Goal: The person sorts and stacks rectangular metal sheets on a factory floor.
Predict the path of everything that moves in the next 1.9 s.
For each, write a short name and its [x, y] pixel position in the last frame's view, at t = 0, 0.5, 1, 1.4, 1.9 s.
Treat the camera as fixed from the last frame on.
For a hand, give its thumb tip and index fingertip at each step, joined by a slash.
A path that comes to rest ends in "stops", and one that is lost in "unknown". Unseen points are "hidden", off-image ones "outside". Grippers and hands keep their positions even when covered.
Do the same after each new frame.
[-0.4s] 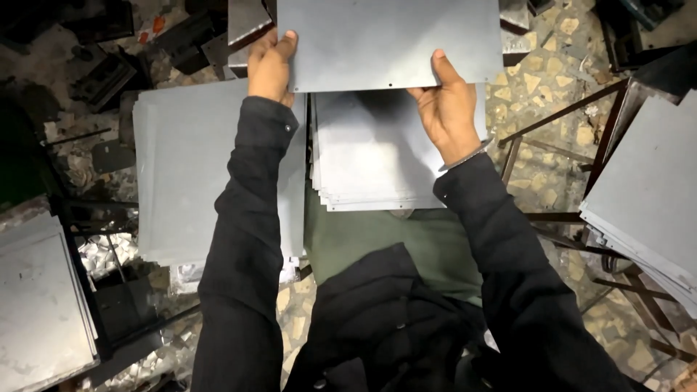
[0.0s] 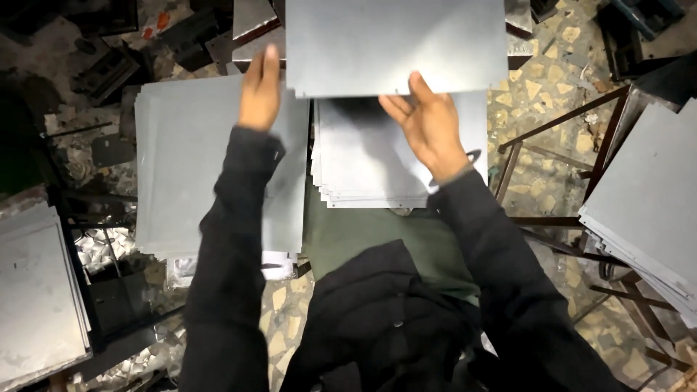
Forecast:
gray metal sheet with punched holes and notched corners: [395, 35] [403, 104] [402, 93] stops
gray metal sheet with rectangular cutout: [212, 166] [205, 208] [206, 202] [201, 201] [312, 94]
left hand: [273, 61]/[266, 54] [187, 244]/[156, 238] [190, 245]/[158, 240] [156, 272]/[162, 263] [266, 166]/[280, 157]
right hand: [418, 80]/[407, 90] [433, 179]/[417, 197] [465, 197]/[443, 200] [434, 174]/[414, 182] [384, 190]/[370, 164]

